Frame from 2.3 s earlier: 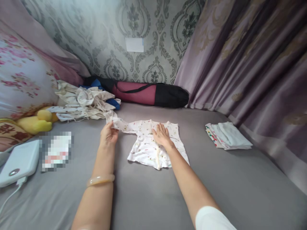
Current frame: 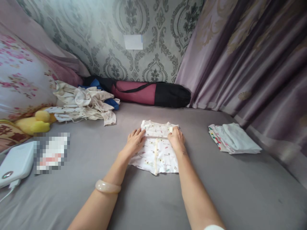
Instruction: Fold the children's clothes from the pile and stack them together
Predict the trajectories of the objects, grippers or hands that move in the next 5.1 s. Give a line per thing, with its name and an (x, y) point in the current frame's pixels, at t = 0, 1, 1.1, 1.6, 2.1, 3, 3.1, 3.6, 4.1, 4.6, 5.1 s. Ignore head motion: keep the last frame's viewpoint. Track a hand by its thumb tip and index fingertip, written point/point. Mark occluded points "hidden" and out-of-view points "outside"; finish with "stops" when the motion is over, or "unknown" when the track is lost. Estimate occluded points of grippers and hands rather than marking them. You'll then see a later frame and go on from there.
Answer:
left hand: (144, 137)/(145, 131) (148, 140)/(150, 133) (148, 140)/(150, 133) (147, 139)/(150, 134) (143, 137)/(146, 134) (141, 133)/(143, 135) (140, 132)/(142, 137) (137, 132)/(139, 137) (137, 133)/(138, 137) (141, 133)/(145, 128) (148, 139)/(148, 132)
right hand: (174, 133)/(173, 130) (158, 133)/(164, 128) (159, 133)/(166, 128) (162, 129)/(167, 125) (145, 119)/(144, 118) (150, 119)/(149, 114) (143, 126)/(145, 119) (149, 125)/(153, 118) (156, 128)/(161, 121) (171, 131)/(169, 126) (172, 132)/(173, 133)

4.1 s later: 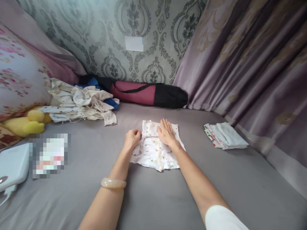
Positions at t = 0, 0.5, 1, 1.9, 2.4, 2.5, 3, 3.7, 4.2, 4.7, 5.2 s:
white patterned baby shirt: (159, 145) (159, 145) (159, 145) (159, 145) (159, 145) (159, 145) (159, 145) (161, 146) (161, 147) (162, 146) (163, 138)
left hand: (139, 132)/(140, 137) (143, 133)/(146, 128) (150, 138)/(150, 132) (150, 138)/(148, 131) (154, 141)/(152, 132) (154, 140)/(152, 132) (140, 146)/(137, 141) (140, 153)/(135, 147) (135, 164)/(141, 153) (142, 153)/(143, 152) (146, 134)/(148, 134)
right hand: (158, 127)/(161, 121) (172, 130)/(169, 125) (172, 132)/(173, 132) (176, 131)/(174, 129) (158, 135)/(160, 128) (159, 134)/(160, 128) (191, 149)/(187, 150) (187, 158)/(186, 157) (193, 162)/(183, 158) (191, 159)/(185, 159) (187, 142)/(182, 142)

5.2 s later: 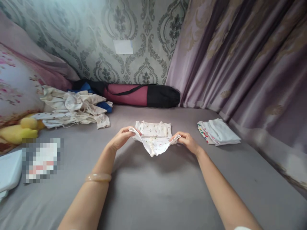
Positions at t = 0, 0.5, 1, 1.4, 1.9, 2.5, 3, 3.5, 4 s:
white patterned baby shirt: (153, 137) (153, 130) stops
left hand: (135, 134)/(138, 134) (136, 120)/(135, 123) (137, 124)/(139, 121) (135, 127)/(137, 125) (149, 131)/(148, 125) (148, 131)/(141, 124) (145, 129)/(141, 124) (132, 136)/(132, 132) (127, 135)/(129, 131)
right hand: (177, 140)/(173, 141) (171, 125)/(171, 124) (174, 127)/(169, 124) (174, 130)/(171, 128) (149, 130)/(148, 125) (162, 130)/(162, 124) (169, 124)/(168, 120) (163, 127)/(164, 124) (147, 130)/(148, 126)

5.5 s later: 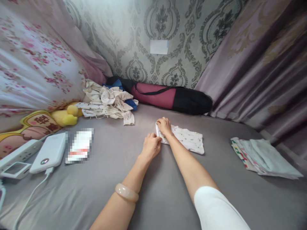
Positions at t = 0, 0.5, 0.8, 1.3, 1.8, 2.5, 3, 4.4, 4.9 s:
white patterned baby shirt: (180, 137) (179, 138) (179, 138) (179, 138) (179, 138) (178, 138) (182, 138) (172, 135) (171, 136)
left hand: (160, 141)/(162, 141) (157, 140)/(163, 134) (158, 142)/(163, 136) (160, 143)/(163, 138) (159, 143)/(163, 138) (161, 143)/(164, 137) (162, 143)/(165, 137) (158, 142)/(161, 135) (157, 142)/(162, 135)
right hand: (157, 122)/(156, 123) (163, 131)/(166, 125) (172, 131)/(176, 124) (186, 135)/(190, 129) (203, 136)/(199, 134) (194, 142)/(195, 143) (199, 140)/(201, 138) (165, 135)/(162, 132) (170, 134)/(173, 128)

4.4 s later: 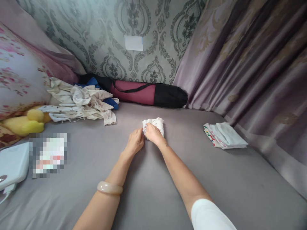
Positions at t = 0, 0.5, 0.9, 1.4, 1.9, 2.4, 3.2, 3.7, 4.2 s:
left hand: (141, 136)/(145, 129) (140, 136)/(145, 129) (140, 136)/(146, 129) (142, 137)/(147, 137) (141, 137)/(146, 137) (138, 136)/(144, 133) stops
right hand: (148, 128)/(145, 127) (153, 128)/(155, 122) (153, 126)/(154, 121) (149, 129)/(147, 123) (147, 127)/(148, 121) (154, 128)/(156, 123) (145, 130)/(149, 123) (148, 135)/(147, 133) (154, 130)/(152, 127)

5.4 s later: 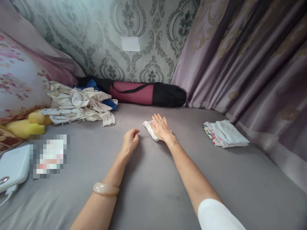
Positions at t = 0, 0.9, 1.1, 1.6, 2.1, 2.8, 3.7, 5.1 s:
white patterned baby shirt: (156, 130) (156, 130) (156, 130) (156, 130) (156, 130) (157, 130) (179, 128) (263, 135)
right hand: (152, 124)/(153, 117) (146, 131)/(147, 123) (147, 131)/(147, 124) (153, 128)/(155, 122) (172, 123)/(171, 124) (163, 130)/(164, 131) (180, 124)/(182, 124) (265, 137)/(264, 129)

